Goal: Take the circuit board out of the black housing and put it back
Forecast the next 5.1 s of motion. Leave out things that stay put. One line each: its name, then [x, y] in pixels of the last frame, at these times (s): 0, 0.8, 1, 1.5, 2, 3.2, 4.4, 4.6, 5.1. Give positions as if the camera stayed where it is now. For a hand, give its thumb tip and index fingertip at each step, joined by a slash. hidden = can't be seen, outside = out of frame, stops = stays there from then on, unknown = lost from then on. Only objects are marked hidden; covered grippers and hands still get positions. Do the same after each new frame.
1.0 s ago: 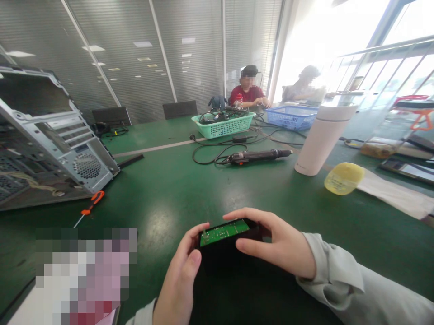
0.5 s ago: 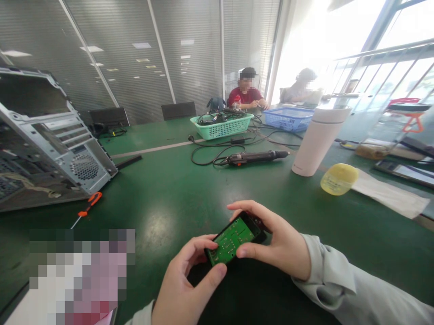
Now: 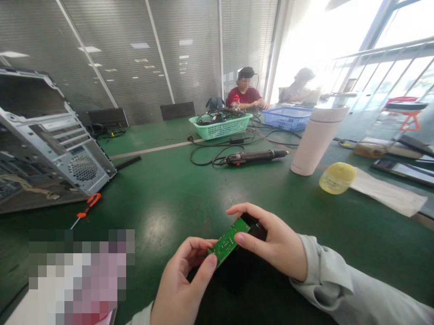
black plastic housing: [243, 253] [258, 269] [258, 272] [250, 241] [243, 217] [269, 219] [377, 222] [405, 223] [405, 223]
green circuit board with display: [228, 242] [225, 262] [218, 261] [187, 241] [185, 239] [188, 235] [197, 231] [206, 233] [216, 255]
left hand: [214, 252]/[214, 250] [215, 256]/[222, 249] [199, 254]/[203, 248] [187, 234]/[207, 241] [181, 234]/[199, 241] [183, 232]/[196, 231] [195, 234]/[198, 227] [212, 244]/[202, 227] [218, 263]/[214, 242]
right hand: [233, 233]/[227, 216] [229, 236]/[232, 237] [230, 236]/[227, 225] [246, 200]/[238, 210] [247, 203]/[241, 203] [268, 226]/[269, 212] unknown

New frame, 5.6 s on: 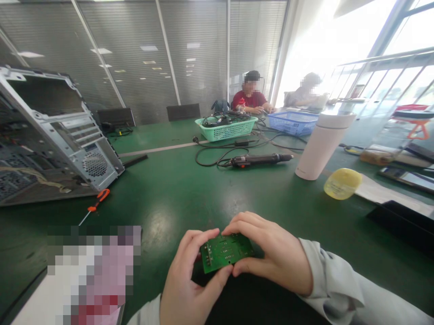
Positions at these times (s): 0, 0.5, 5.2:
black plastic housing: [405, 226] [405, 226] [333, 238]
green circuit board with display: [227, 252] [228, 238] [331, 230]
left hand: [221, 260]/[221, 236] [218, 255]/[211, 226] [213, 255]/[217, 233]
right hand: [227, 271]/[222, 238] [232, 232]/[221, 232] [318, 252]/[309, 227]

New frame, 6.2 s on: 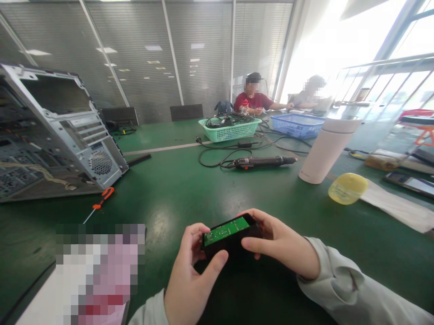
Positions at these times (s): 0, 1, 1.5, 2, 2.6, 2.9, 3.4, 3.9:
black plastic housing: [232, 242] [231, 229] [242, 247] [251, 242] [254, 252] [262, 251] [260, 262] [256, 281]
green circuit board with display: [226, 231] [231, 233] [234, 234] [244, 239] [247, 249] [247, 248] [241, 261] [219, 245]
left hand: [221, 251]/[208, 233] [217, 241]/[215, 242] [214, 269]/[218, 246] [222, 263]/[220, 240] [226, 258]/[227, 246] [224, 260]/[224, 247] [236, 278]/[234, 252] [203, 237]/[214, 244]
right hand: [238, 245]/[236, 223] [248, 205]/[238, 228] [245, 251]/[242, 227] [248, 260]/[247, 225] [247, 274]/[244, 238] [244, 271]/[246, 238] [244, 273]/[248, 251] [259, 299]/[231, 226]

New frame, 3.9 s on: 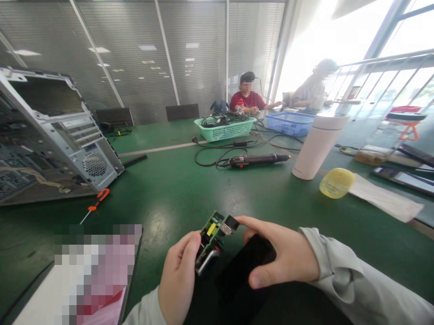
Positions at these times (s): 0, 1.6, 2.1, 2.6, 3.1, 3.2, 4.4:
black plastic housing: [245, 271] hidden hidden [410, 227] stops
green circuit board with display: [214, 241] [197, 229] [196, 229] [196, 226] [203, 223] [207, 229] [238, 233]
left hand: [198, 234]/[209, 240] [185, 227]/[205, 233] [188, 230]/[205, 232] [191, 225]/[206, 231] [203, 232]/[195, 221] [209, 238]/[200, 224] [217, 256]/[210, 223]

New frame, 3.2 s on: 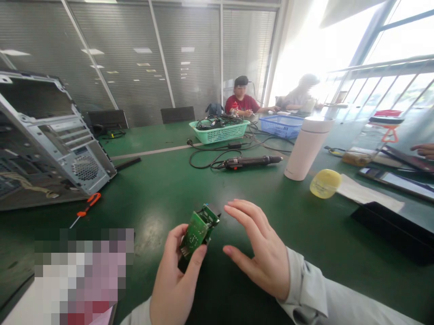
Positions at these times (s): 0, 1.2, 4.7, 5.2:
green circuit board with display: [199, 232] [230, 235] hidden hidden
left hand: [201, 241]/[193, 228] [210, 259]/[203, 226] [208, 263]/[221, 255] [208, 263]/[220, 254]
right hand: [225, 240]/[222, 207] [231, 213]/[225, 242] unknown

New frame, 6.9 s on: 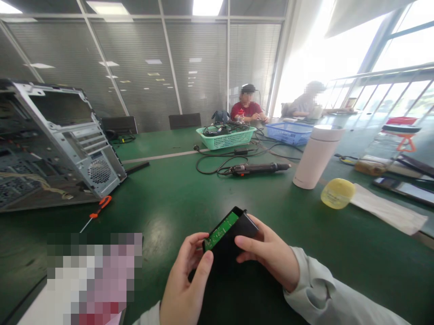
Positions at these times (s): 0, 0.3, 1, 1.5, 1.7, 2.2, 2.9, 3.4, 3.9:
black plastic housing: [229, 238] [228, 239] [214, 237] [236, 248] [239, 254] [241, 255] [243, 256] [253, 259] [250, 277]
green circuit board with display: [221, 231] [222, 233] [225, 237] [227, 240] [236, 251] [238, 253] [236, 252] [232, 256] [226, 253]
left hand: [208, 248]/[206, 238] [206, 248]/[212, 250] [189, 237]/[202, 246] [218, 260]/[216, 254] [224, 273]/[226, 265] [220, 269]/[222, 252] [217, 260]/[219, 251] [220, 270]/[219, 251] [209, 251]/[218, 255]
right hand: [232, 238]/[232, 224] [239, 225]/[229, 230] [236, 250]/[216, 238] [239, 245]/[238, 203] [240, 272]/[231, 231] [238, 281]/[237, 243] [239, 282]/[237, 230] [233, 261]/[240, 253] [240, 267]/[226, 231]

